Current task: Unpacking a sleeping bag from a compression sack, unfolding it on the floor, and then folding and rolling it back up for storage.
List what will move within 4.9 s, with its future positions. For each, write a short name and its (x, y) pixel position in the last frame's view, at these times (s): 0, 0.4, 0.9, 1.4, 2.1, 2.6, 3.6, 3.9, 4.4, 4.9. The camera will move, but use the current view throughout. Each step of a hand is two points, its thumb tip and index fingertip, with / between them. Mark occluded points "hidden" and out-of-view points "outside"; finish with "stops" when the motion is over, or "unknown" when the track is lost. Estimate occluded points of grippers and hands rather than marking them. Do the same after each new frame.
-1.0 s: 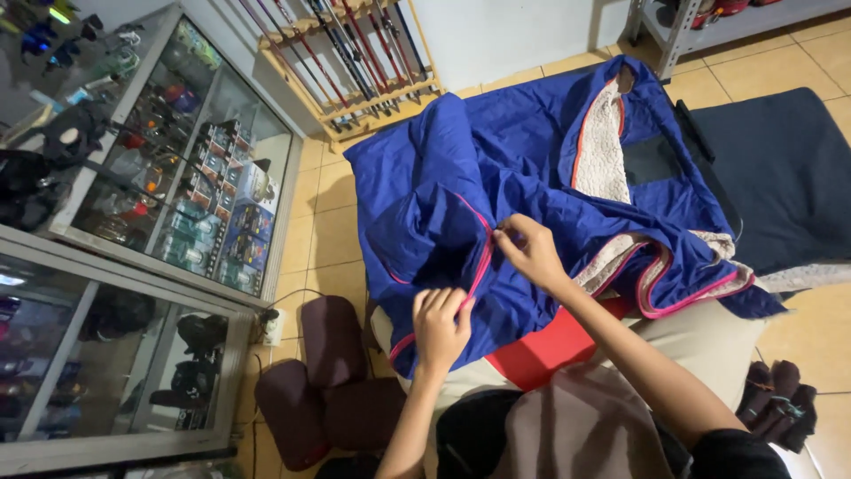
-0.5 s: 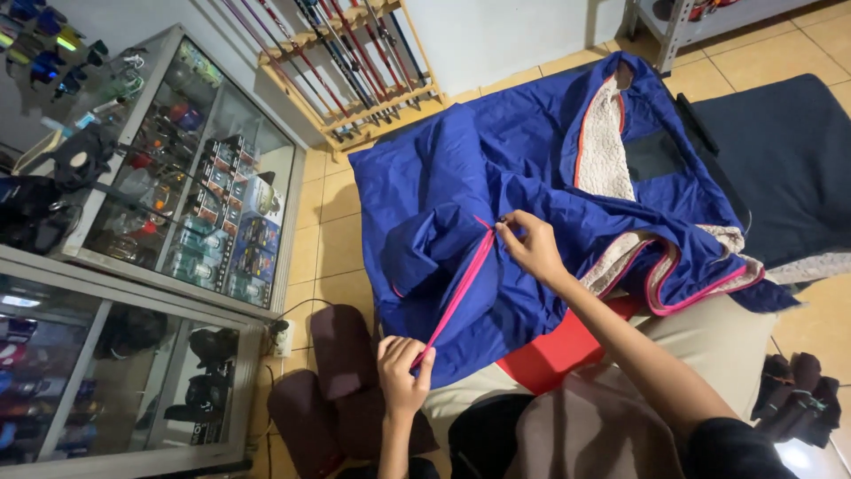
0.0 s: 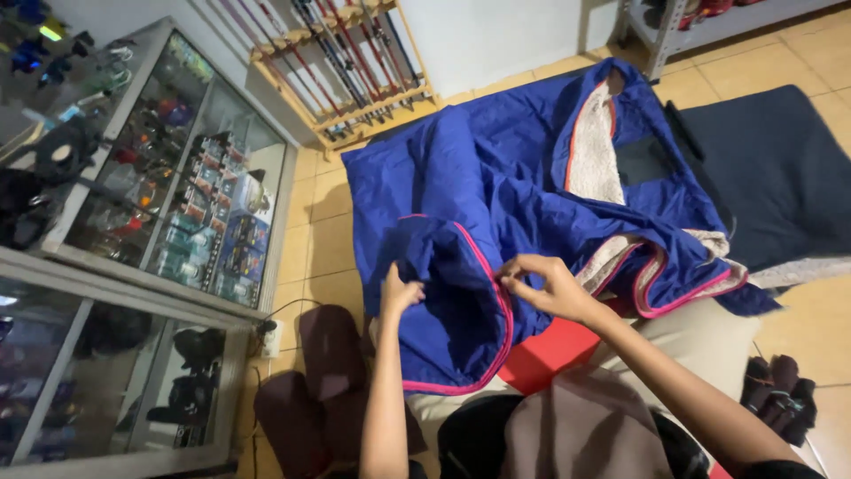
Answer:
left hand: (424, 284)/(403, 265) (474, 206)/(462, 164) (510, 298)/(507, 294) (437, 310)/(435, 308) (375, 290)/(376, 277) (492, 275)/(498, 267) (470, 289)/(474, 287) (468, 295)/(471, 297) (433, 290)/(443, 270) (444, 288)/(453, 275)
right hand: (502, 281)/(506, 281) (524, 282)/(530, 281) (525, 271)/(533, 266) (551, 238)/(555, 237) (536, 244)/(539, 245) (506, 264)/(507, 257) (481, 282)/(485, 278) (479, 272)/(482, 270) (476, 266)/(471, 264) (480, 275)/(480, 277)

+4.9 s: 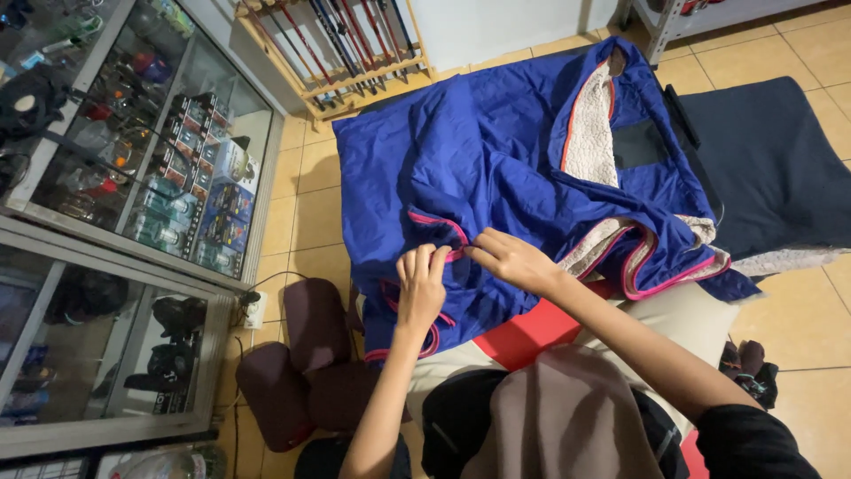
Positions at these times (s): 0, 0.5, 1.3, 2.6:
left hand: (438, 262)/(448, 250) (447, 270)/(450, 265) (375, 259)/(386, 256) (536, 233)/(530, 216)
right hand: (475, 250)/(475, 252) (489, 223)/(491, 230) (591, 167)/(590, 174) (551, 218)/(545, 216)

